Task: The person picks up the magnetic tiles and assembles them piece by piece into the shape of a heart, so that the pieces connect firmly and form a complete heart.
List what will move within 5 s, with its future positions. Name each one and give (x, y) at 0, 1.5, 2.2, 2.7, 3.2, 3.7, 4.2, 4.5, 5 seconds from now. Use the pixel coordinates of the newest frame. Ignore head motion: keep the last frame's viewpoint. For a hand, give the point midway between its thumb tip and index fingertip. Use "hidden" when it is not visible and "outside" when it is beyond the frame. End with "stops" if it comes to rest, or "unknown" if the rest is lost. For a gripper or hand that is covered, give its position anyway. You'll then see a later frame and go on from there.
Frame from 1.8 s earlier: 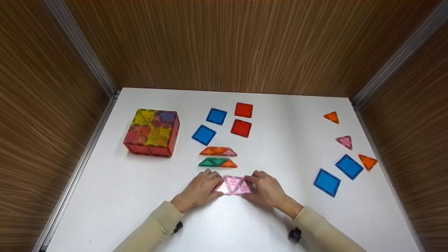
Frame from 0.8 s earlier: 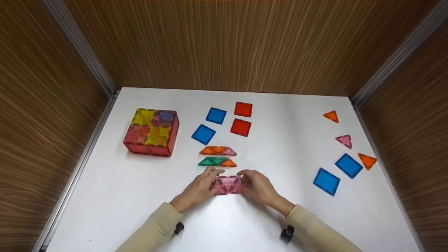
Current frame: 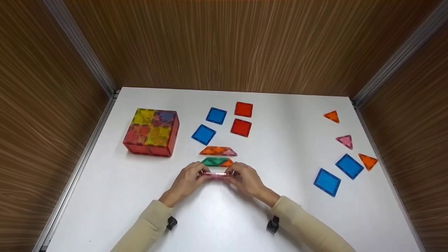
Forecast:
orange triangle tile: (368, 162) (368, 162) (368, 160) (365, 158) (325, 147) (270, 152) (256, 155) stops
left hand: (213, 173) (209, 174) (209, 174) (210, 174) (210, 174) (210, 174) (209, 174) (211, 171) (251, 165)
right hand: (230, 175) (357, 148) (370, 156) (367, 155) (326, 146) (273, 151) (257, 153) (260, 153) (312, 141)

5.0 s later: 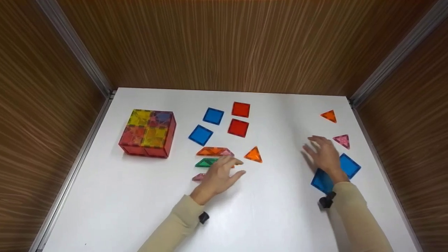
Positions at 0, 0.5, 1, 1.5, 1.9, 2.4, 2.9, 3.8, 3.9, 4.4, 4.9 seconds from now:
pink triangle tile: (343, 141) (342, 139) (330, 140) (291, 146) (270, 153) stops
orange triangle tile: (329, 116) (329, 116) (329, 116) (329, 116) (329, 116) (329, 116) (329, 116) (327, 114) (325, 116) (310, 133) (291, 152)
left hand: (248, 166) (261, 160) stops
right hand: (310, 141) (339, 142) (329, 143) (296, 151) (278, 158) (276, 154) (313, 131) (322, 122) (321, 123) (311, 141) (293, 159)

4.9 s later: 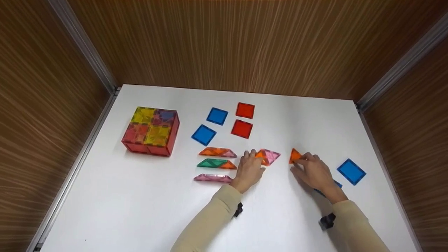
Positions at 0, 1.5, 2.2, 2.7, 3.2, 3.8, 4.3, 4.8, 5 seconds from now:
orange triangle tile: (262, 157) (268, 165) (266, 159) (265, 159) (265, 157) (262, 156) hidden hidden hidden
orange triangle tile: (295, 156) (283, 163) (282, 161) (282, 161) (282, 159) stops
blue square tile: (336, 185) (336, 185) (336, 185) (336, 185) (336, 185) (336, 185) (336, 185) (327, 186) (325, 185)
left hand: (267, 163) (273, 159) (270, 155) stops
right hand: (297, 163) (282, 160) (284, 157) (283, 157) (283, 156) (281, 154) (300, 160) (323, 181) (321, 180)

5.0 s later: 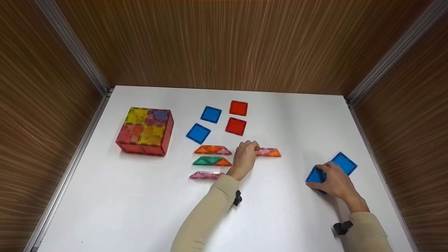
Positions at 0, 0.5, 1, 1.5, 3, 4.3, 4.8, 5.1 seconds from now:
joined pair of pink triangle tiles: (204, 175) (204, 175) (204, 175) (204, 175) (213, 176) (266, 174) stops
pink triangle tile: (219, 175) (219, 175) (219, 175) (219, 175) (228, 177) (280, 175) stops
blue square tile: (316, 176) (296, 166) (281, 163) (283, 163) (285, 164) (285, 164) (287, 164) (289, 165)
left hand: (263, 149) (263, 150) (262, 150) (262, 150) (212, 173) (267, 171) (261, 162) (236, 140)
right hand: (314, 173) (296, 161) (281, 159) (281, 160) (285, 160) (285, 161) (286, 161) (290, 162)

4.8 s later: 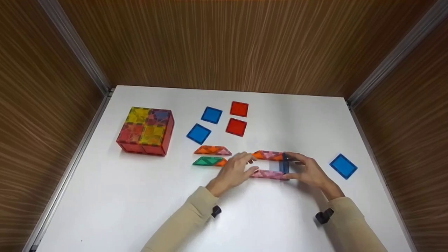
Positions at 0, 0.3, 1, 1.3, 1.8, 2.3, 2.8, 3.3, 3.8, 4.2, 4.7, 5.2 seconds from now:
blue square tile: (198, 134) (198, 134) (202, 133) (203, 132) (205, 123) (232, 134) (250, 159) (254, 163) stops
blue square tile: (343, 166) (343, 166) (343, 166) (343, 166) (343, 166) (343, 166) (343, 166) (343, 166) (343, 166) (343, 166) (342, 165) (316, 158)
left hand: (261, 163) (236, 141) (207, 128) (209, 130) (212, 121) (240, 131) (258, 157) (263, 161) stops
right hand: (286, 163) (290, 164) (290, 163) (291, 163) (291, 163) (291, 163) (290, 163) (288, 163) (292, 163) (325, 155) (341, 162) (316, 157)

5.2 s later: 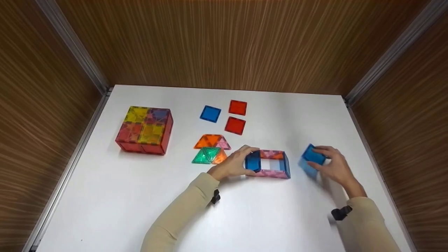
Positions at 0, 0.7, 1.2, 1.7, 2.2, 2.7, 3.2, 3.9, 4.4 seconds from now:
joined pair of pink triangle tiles: (265, 173) (263, 174) (263, 175) (253, 182) (243, 189) (238, 193) hidden hidden hidden
pink triangle tile: (281, 175) (279, 176) (278, 177) (268, 182) (256, 190) (251, 194) hidden hidden hidden
orange triangle tile: (263, 154) hidden hidden hidden hidden hidden (220, 169) (202, 176) (172, 175)
pink triangle tile: (271, 153) hidden hidden hidden hidden hidden (231, 169) (214, 180) (184, 180)
orange triangle tile: (279, 156) hidden hidden hidden hidden hidden (241, 168) (226, 177) (197, 175)
blue square tile: (287, 165) hidden hidden (275, 170) (264, 177) (259, 179) (253, 182) (234, 182) (205, 180)
blue square tile: (253, 162) (253, 161) (252, 163) (241, 168) (230, 175) (225, 177) (216, 180) (195, 183) (166, 183)
blue square tile: (314, 155) (273, 160) (272, 162) (261, 168) (248, 175) (243, 178) (236, 183) (213, 195) (184, 192)
left hand: (263, 159) (262, 159) (262, 160) (251, 167) (238, 174) (228, 170) (225, 171) (204, 179) (174, 177)
right hand: (315, 155) (271, 160) (270, 163) (273, 167) (263, 174) (258, 179) (252, 180) (234, 179) (207, 176)

